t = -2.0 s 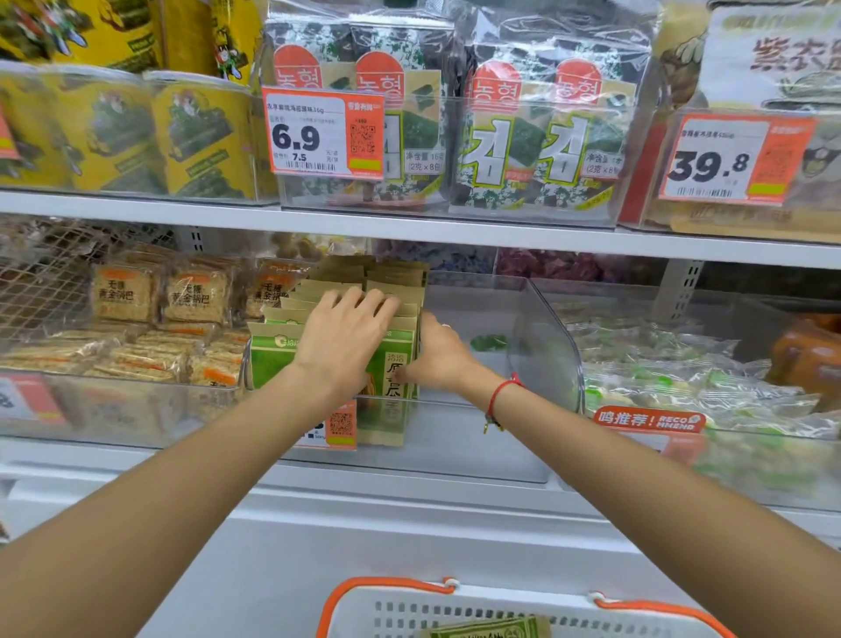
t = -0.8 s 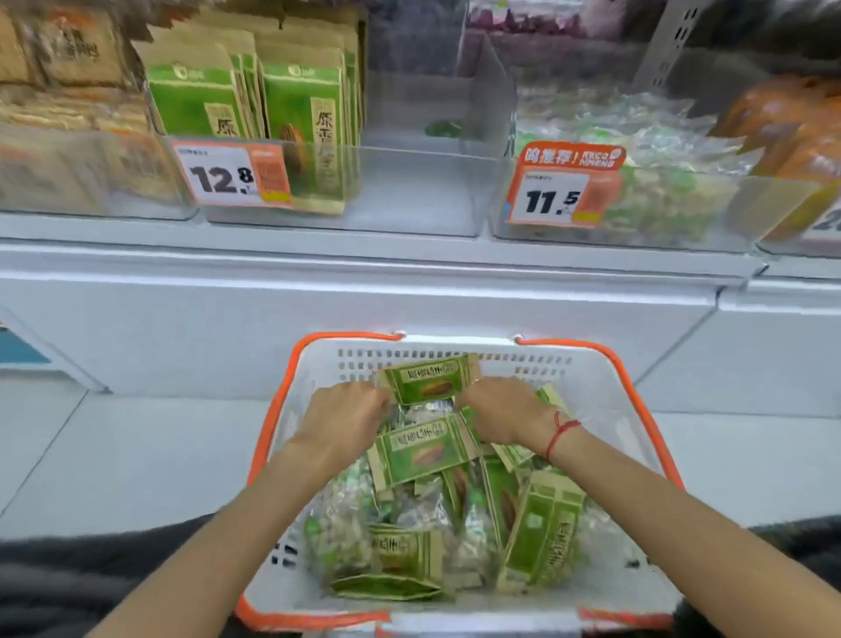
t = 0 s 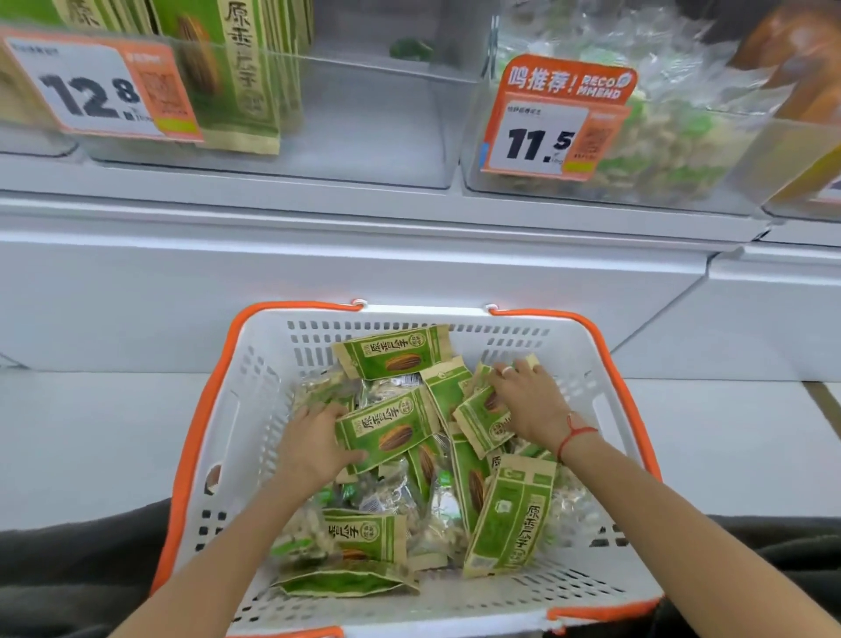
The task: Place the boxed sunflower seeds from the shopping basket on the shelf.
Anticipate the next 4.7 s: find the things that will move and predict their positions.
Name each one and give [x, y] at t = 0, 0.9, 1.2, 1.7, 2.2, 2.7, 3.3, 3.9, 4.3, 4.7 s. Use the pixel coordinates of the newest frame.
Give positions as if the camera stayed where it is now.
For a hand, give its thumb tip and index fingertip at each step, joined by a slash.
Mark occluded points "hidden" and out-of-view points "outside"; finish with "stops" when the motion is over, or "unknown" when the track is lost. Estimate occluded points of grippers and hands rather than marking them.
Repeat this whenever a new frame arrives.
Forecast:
bunch of green sunflower seed packets: [386, 429] [420, 443] [431, 432] [430, 384] [395, 152] outside [252, 63] [243, 73] [222, 54] [229, 56]
left hand: [372, 451]/[346, 410] [412, 398]/[401, 394] [412, 377]/[426, 393] [427, 386]/[413, 342] [359, 168]/[349, 68] outside outside outside outside outside
right hand: [507, 406]/[484, 371] [425, 420]/[409, 357] [416, 389]/[399, 329] [439, 357]/[433, 264] [384, 189]/[393, 101] outside [243, 16]/outside [233, 36]/[237, 16] outside outside

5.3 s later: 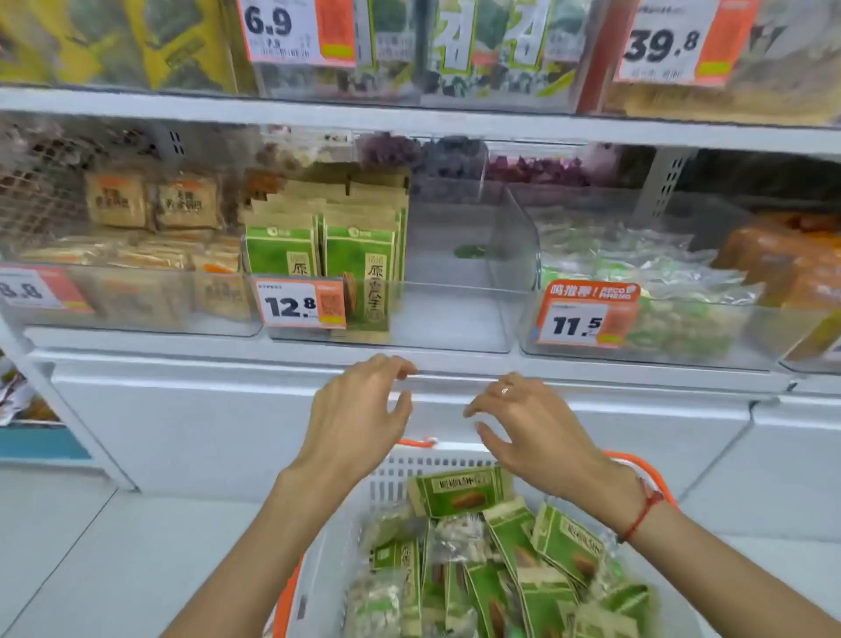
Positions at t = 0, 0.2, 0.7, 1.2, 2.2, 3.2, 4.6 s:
bunch of green sunflower seed packets: outside outside outside outside [512, 504] [500, 538] [476, 530]
left hand: [411, 389]/[421, 366] [422, 498]/[426, 485] outside [434, 637]/[433, 633] [476, 492]/[425, 484] [491, 514]/[469, 487] [461, 505]/[471, 510]
right hand: [478, 436]/[469, 429] [506, 512]/[490, 510] outside outside/[561, 610] [536, 496]/[537, 506] [534, 508]/[534, 507] [576, 498]/[560, 505]

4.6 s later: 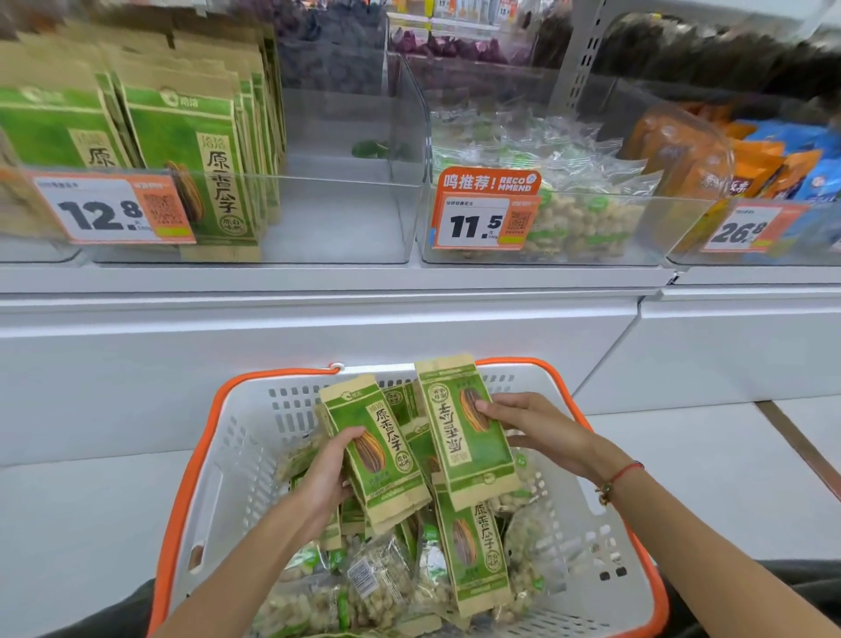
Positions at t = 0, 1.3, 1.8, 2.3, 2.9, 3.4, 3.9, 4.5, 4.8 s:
bunch of green sunflower seed packets: [376, 451] [404, 427] [405, 440] [409, 382] [385, 229] [328, 106] [331, 131] [336, 144] [329, 133]
left hand: [366, 427]/[378, 429] [395, 405]/[364, 404] [338, 400]/[373, 399] [423, 365]/[378, 313] [326, 193]/[325, 109] [219, 56]/[214, 70] [219, 47]/[217, 61] [220, 45]/[223, 75] [220, 50]/[222, 79]
right hand: [477, 405]/[463, 414] [417, 395]/[425, 388] [419, 423]/[418, 406] [413, 398]/[402, 347] [344, 244]/[376, 153] [295, 110]/[319, 44] [294, 117]/[337, 108] [321, 153]/[343, 126] [311, 136]/[335, 114]

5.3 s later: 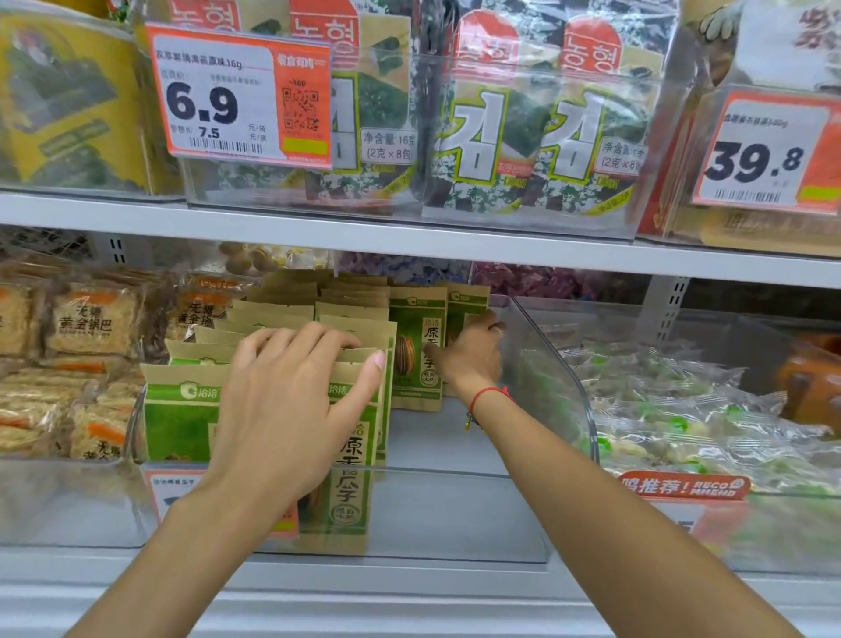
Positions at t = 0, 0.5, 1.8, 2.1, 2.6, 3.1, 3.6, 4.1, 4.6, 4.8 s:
left hand: [380, 351]/[362, 358] [379, 351]/[361, 358] [382, 355]/[368, 340] [469, 462]/[452, 444] outside outside outside outside outside outside
right hand: [426, 340]/[477, 319] [409, 353]/[449, 329] [432, 367]/[453, 337] [509, 515]/[493, 488] outside outside outside outside outside outside

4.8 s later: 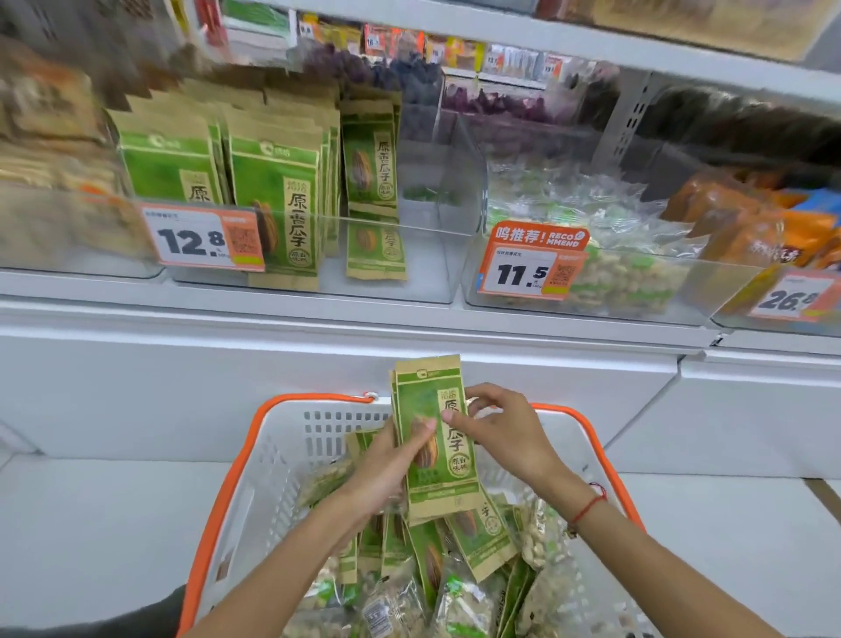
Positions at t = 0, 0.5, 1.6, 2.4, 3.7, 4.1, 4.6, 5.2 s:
bunch of green sunflower seed packets: [436, 438] [389, 275] [371, 217] [368, 187] [366, 173] [367, 166] [369, 181] [366, 176]
left hand: [439, 411]/[415, 399] [323, 236]/[342, 236] [294, 137]/[295, 131] [291, 136]/[292, 134] [295, 137]/[294, 134] [355, 115]/[369, 83] [364, 156]/[400, 104] [365, 147]/[380, 82]
right hand: [440, 407]/[451, 395] [398, 244]/[388, 264] [356, 216]/[379, 231] [369, 188]/[368, 181] [372, 189]/[398, 148] [366, 187]/[398, 152] [366, 191]/[415, 135] [368, 194]/[394, 149]

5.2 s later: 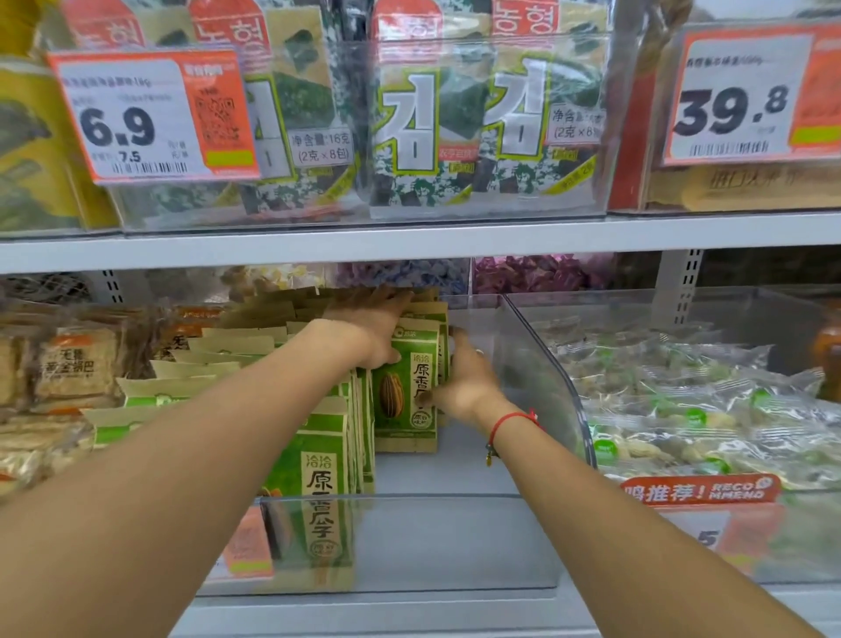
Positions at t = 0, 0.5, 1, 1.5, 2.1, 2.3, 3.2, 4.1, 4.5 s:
left hand: [402, 352]/[412, 282] [403, 352]/[412, 286] [374, 323]/[382, 306] [385, 328]/[394, 307] [438, 486]/[434, 458] outside outside outside outside
right hand: [410, 403]/[434, 344] [420, 405]/[445, 361] [423, 392]/[456, 350] [411, 394]/[426, 377] [500, 546]/[481, 521] outside outside outside outside

